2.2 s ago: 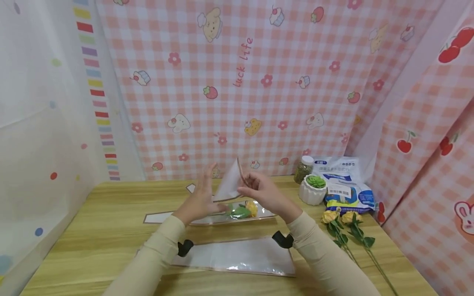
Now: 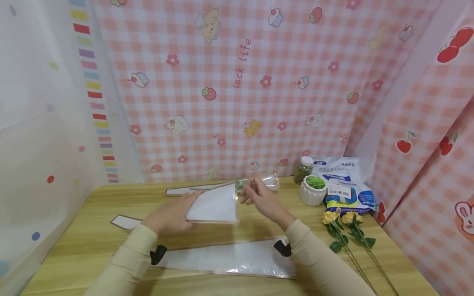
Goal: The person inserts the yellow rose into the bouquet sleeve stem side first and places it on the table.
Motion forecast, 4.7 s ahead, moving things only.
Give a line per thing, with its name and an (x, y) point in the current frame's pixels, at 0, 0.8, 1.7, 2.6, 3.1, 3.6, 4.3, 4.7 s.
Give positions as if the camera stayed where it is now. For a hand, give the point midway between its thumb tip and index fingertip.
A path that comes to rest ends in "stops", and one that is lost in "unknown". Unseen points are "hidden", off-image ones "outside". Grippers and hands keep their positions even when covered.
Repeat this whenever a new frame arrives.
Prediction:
white and clear bouquet sleeve: (203, 207) (212, 215) (216, 216) (235, 233) (233, 229) (231, 223) stops
left hand: (204, 205) (215, 210) (219, 213) (244, 229) (240, 223) (238, 221) (235, 224) (234, 225)
right hand: (243, 186) (248, 199) (244, 209) (241, 218) (241, 221) (251, 211) (332, 205) (362, 219)

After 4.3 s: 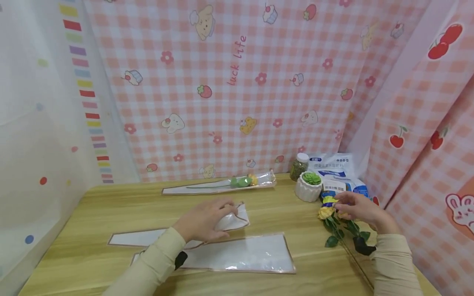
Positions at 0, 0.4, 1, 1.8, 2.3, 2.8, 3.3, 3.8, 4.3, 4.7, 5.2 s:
yellow rose with stem: (355, 231) (355, 231) (358, 230) (364, 219) (372, 200) (384, 180) (379, 180) (388, 169) (376, 170) (354, 172) (338, 173)
right hand: (329, 200) (357, 214) (353, 228) (357, 217) (362, 199) (374, 180) (369, 179) (371, 172) (363, 166) (341, 169) (325, 172)

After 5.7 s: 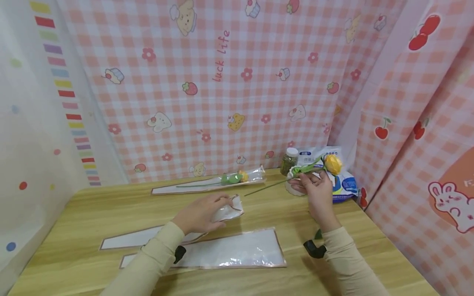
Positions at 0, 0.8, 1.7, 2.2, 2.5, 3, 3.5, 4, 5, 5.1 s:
white and clear bouquet sleeve: (223, 214) (223, 214) (226, 213) (226, 213) (228, 212) (229, 212) (228, 209) (225, 205) (218, 204) (219, 205)
yellow rose with stem: (308, 169) (289, 178) (275, 187) (270, 190) (268, 191) (263, 194) (263, 193) (261, 195) (250, 194) (249, 196)
left hand: (229, 212) (230, 210) (233, 209) (235, 209) (236, 209) (237, 209) (237, 206) (233, 202) (224, 202) (225, 203)
right hand: (299, 170) (281, 179) (265, 188) (259, 192) (257, 193) (253, 197) (252, 196) (248, 201) (266, 190) (266, 189)

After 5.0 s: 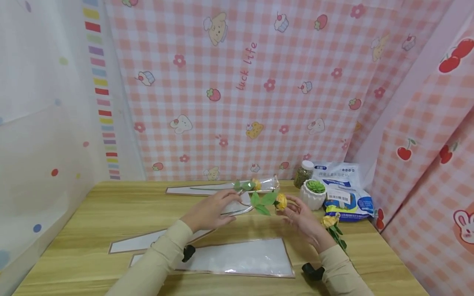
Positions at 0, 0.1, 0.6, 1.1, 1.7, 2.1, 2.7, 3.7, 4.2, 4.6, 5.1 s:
white and clear bouquet sleeve: (232, 209) (232, 210) (235, 214) (236, 217) (236, 216) (237, 217) (236, 214) (239, 222) (228, 221) (224, 214) (221, 215)
yellow rose with stem: (263, 202) (262, 203) (261, 199) (263, 200) (254, 206) (250, 209) (244, 210) (244, 217) (238, 217) (249, 211) (248, 211)
left hand: (238, 207) (238, 209) (241, 210) (244, 214) (247, 210) (250, 212) (250, 206) (254, 212) (239, 213) (216, 209) (195, 216)
right hand: (280, 199) (280, 199) (280, 196) (282, 194) (272, 201) (269, 202) (260, 204) (253, 211) (266, 207) (277, 203) (274, 203)

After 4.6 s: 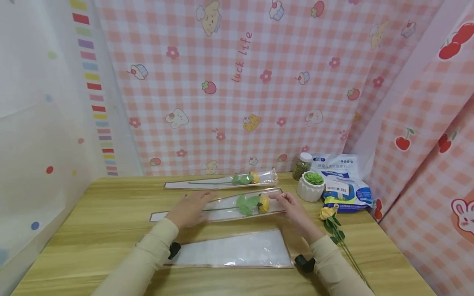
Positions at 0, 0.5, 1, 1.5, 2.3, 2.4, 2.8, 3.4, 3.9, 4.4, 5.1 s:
white and clear bouquet sleeve: (221, 252) (221, 252) (221, 252) (221, 252) (221, 252) (219, 251) (219, 249) (218, 247) (217, 239) (217, 244) (216, 245)
left hand: (214, 204) (194, 210) (191, 205) (199, 218) (202, 239) stops
right hand: (275, 196) (272, 197) (270, 198) (282, 200) (274, 237) (273, 237) (274, 232) (267, 207) (266, 199) (263, 201) (262, 197)

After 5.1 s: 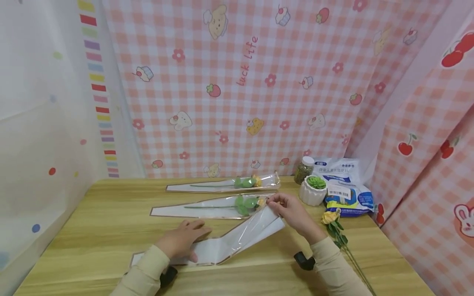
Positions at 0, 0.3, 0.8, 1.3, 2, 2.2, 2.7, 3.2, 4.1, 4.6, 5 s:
white and clear bouquet sleeve: (220, 248) (220, 248) (219, 247) (220, 250) (218, 250) (217, 247) (187, 243) (185, 246) (180, 245) (174, 248) (172, 246)
left hand: (205, 240) (205, 240) (205, 241) (205, 240) (205, 240) (204, 238) (238, 232) (241, 230) (242, 240) (239, 237) (237, 236)
right hand: (266, 200) (266, 201) (265, 202) (267, 204) (262, 219) (262, 219) (251, 221) (244, 225) (244, 224) (242, 224) (246, 221)

